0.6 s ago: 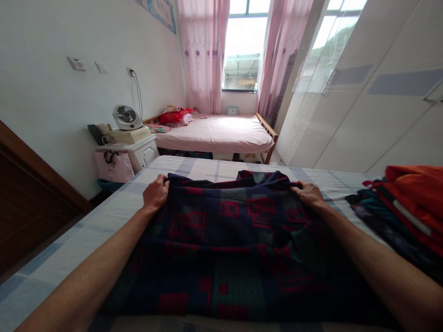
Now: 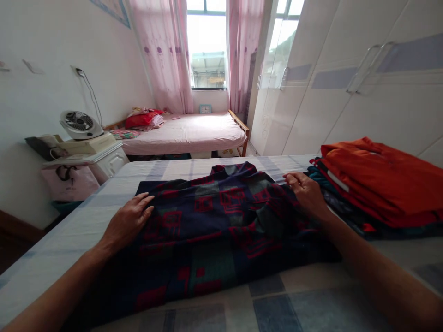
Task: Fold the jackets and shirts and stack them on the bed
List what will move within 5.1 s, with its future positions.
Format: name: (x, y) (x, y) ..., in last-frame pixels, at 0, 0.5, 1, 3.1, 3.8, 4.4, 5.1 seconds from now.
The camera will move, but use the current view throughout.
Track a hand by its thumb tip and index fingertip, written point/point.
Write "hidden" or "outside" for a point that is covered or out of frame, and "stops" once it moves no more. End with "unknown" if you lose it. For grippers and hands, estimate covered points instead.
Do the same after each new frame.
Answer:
navy, red and green patterned shirt: (215, 231) (205, 228) (224, 234) (217, 232) (216, 230) (211, 228) (221, 227)
left hand: (155, 208)/(157, 198) (249, 210)/(250, 202) (251, 186)/(253, 184) (141, 235)/(138, 213) (144, 263)/(148, 249) (245, 216)/(238, 221) (148, 249)/(154, 234)
right hand: (287, 178)/(281, 181) (312, 235)/(309, 246) (306, 245)/(301, 248) (293, 229)/(289, 227) (292, 239)/(287, 239) (293, 237)/(287, 238) (292, 247)/(276, 241)

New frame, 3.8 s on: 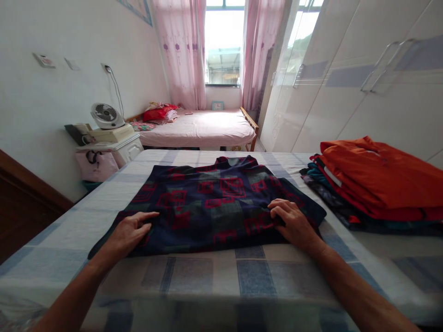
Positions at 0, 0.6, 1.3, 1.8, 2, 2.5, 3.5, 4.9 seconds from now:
navy, red and green patterned shirt: (213, 205) (210, 205) (218, 203) (219, 204) (223, 204) (224, 204) (209, 209) (210, 206)
left hand: (155, 220)/(159, 214) (240, 198)/(234, 203) (159, 212)/(163, 204) (142, 203)/(148, 204) (148, 206)/(149, 210) (152, 202)/(155, 200) (152, 175)/(158, 168) (158, 168)/(161, 167)
right hand: (279, 221)/(274, 219) (280, 218)/(273, 217) (277, 226)/(264, 220) (273, 224)/(271, 226) (273, 225)/(272, 226) (274, 226)/(273, 227) (261, 161)/(261, 162) (250, 155)/(248, 153)

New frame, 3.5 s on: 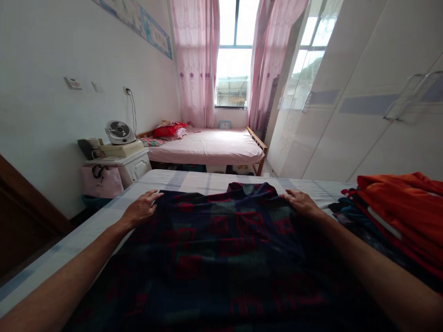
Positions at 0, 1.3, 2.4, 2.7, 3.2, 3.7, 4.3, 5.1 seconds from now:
navy, red and green patterned shirt: (221, 254) (223, 248) (225, 271) (229, 266) (226, 272) (226, 269) (228, 269) (226, 272)
left hand: (157, 205)/(165, 195) (164, 195)/(168, 193) (144, 224)/(155, 216) (176, 220)/(189, 210) (161, 229)/(167, 228) (138, 215)/(135, 213) (175, 238)/(177, 223) (172, 226)/(176, 219)
right hand: (283, 194)/(282, 193) (269, 184)/(266, 181) (276, 220)/(271, 214) (231, 219)/(228, 209) (235, 219)/(231, 217) (236, 211)/(233, 208) (249, 196)/(248, 196) (324, 241)/(300, 226)

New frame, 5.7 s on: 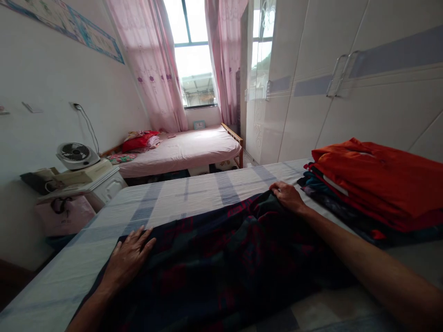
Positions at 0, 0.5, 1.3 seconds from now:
navy, red and green patterned shirt: (215, 263) (208, 273) (205, 270)
left hand: (144, 250)/(153, 239) (209, 249)/(210, 228) (251, 262)/(248, 246)
right hand: (273, 189)/(269, 190) (280, 220)/(269, 216) (288, 228)/(280, 226)

